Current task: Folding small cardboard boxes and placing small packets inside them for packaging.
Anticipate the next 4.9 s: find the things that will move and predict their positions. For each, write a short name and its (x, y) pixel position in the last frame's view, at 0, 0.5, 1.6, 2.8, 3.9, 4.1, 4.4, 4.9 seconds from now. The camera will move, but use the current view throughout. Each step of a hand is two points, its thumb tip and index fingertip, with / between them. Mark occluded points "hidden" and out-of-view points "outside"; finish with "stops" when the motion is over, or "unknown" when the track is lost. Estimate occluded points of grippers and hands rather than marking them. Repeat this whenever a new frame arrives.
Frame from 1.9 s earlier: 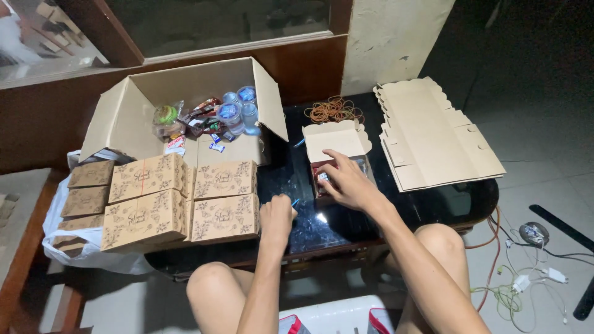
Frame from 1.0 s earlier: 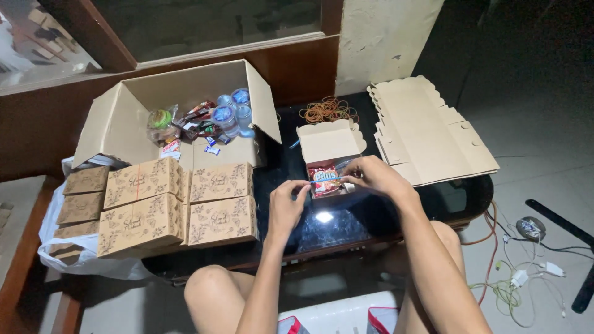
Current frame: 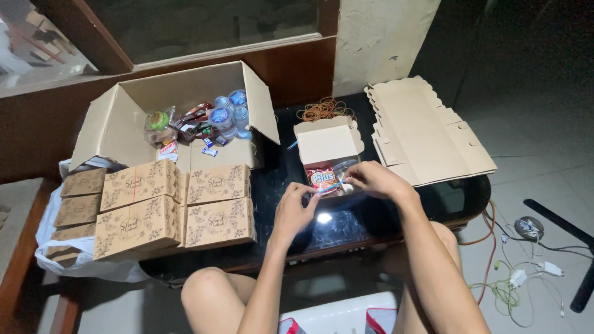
small kraft cardboard snack box: (330, 162) (330, 162) (314, 180) (325, 182) (324, 188) stops
left hand: (318, 198)/(317, 195) (316, 197)/(315, 184) (298, 202)/(286, 182) (305, 195)/(290, 186) (294, 166)/(292, 160) (284, 166)/(284, 161) (276, 173)/(284, 167) (282, 171)/(282, 161)
right hand: (346, 181)/(346, 185) (365, 164)/(366, 164) (338, 183)/(345, 172) (337, 170)/(349, 169) (340, 148)/(337, 144) (343, 146)/(341, 140) (352, 152)/(341, 147) (339, 157)/(340, 142)

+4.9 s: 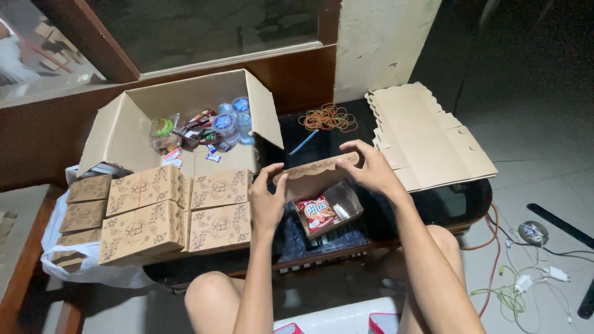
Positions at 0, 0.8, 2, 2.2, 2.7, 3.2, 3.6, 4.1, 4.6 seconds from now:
left hand: (284, 176)/(283, 165) (297, 178)/(292, 164) (287, 179)/(289, 165) (286, 178)/(288, 164) (287, 178)/(287, 163) (294, 184)/(286, 167) (281, 181)/(280, 171) (338, 201)/(331, 192) (325, 188)/(315, 173)
right hand: (339, 161)/(340, 147) (334, 171)/(330, 165) (342, 161)/(334, 151) (343, 163)/(345, 155) (342, 158)/(333, 147) (339, 165)/(332, 148) (346, 161)/(346, 158) (336, 167)/(343, 171) (327, 180)/(337, 180)

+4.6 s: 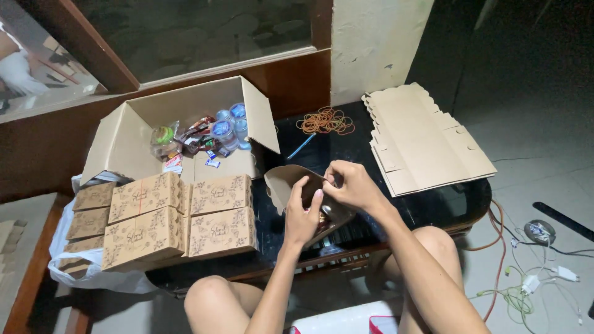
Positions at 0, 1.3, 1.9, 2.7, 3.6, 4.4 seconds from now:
small kraft cardboard snack box: (314, 201) (305, 198) (304, 197) (304, 209) (302, 206) (304, 211)
left hand: (320, 191)/(310, 177) (321, 202)/(319, 187) (321, 202)/(322, 190) (323, 193)/(324, 183) (314, 182)/(308, 169) (329, 192)/(328, 189)
right hand: (322, 184)/(332, 183) (324, 187)/(337, 178) (327, 181)/(330, 164) (325, 186)/(331, 173) (324, 185)/(315, 161) (337, 188)/(335, 186)

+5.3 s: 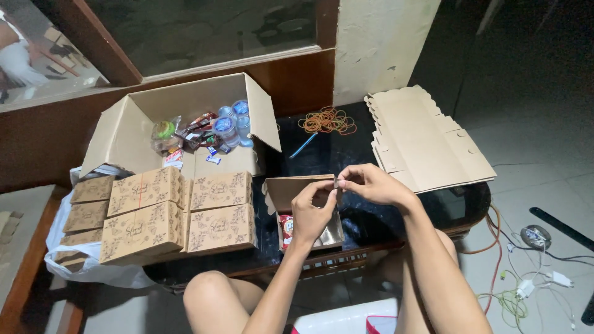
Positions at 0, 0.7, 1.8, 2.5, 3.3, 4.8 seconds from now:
small kraft cardboard snack box: (307, 210) (307, 209) (307, 209) (307, 209) (317, 206) (330, 199)
left hand: (337, 191)/(338, 183) (336, 190)/(336, 189) (331, 189)/(331, 186) (320, 191)/(316, 194) (295, 184)/(297, 180) (298, 180)/(291, 165)
right hand: (338, 185)/(336, 187) (338, 185)/(337, 187) (332, 191)/(332, 189) (327, 194)/(331, 183) (339, 178)/(334, 172) (347, 170)/(350, 154)

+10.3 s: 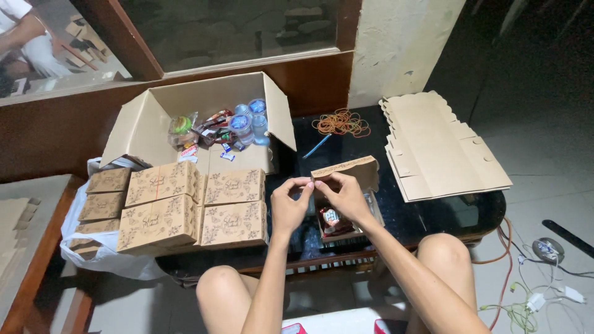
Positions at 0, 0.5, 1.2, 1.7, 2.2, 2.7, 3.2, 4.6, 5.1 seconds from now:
small kraft cardboard snack box: (347, 198) (348, 197) (346, 199) (348, 202) (348, 204) (346, 207) (342, 203) (331, 197) (326, 195)
left hand: (312, 185)/(313, 181) (313, 186)/(311, 173) (317, 189)/(311, 181) (321, 186)/(316, 181) (313, 192)/(311, 183) (310, 203)/(318, 188) (316, 224)/(319, 192) (334, 226)/(328, 188) (326, 198)/(303, 176)
right hand: (314, 181)/(314, 179) (316, 183)/(313, 181) (354, 172)/(355, 153) (363, 173)/(358, 158) (371, 180)/(366, 169) (378, 195)/(371, 193) (370, 216)/(356, 186) (332, 218)/(342, 174) (347, 164)/(347, 160)

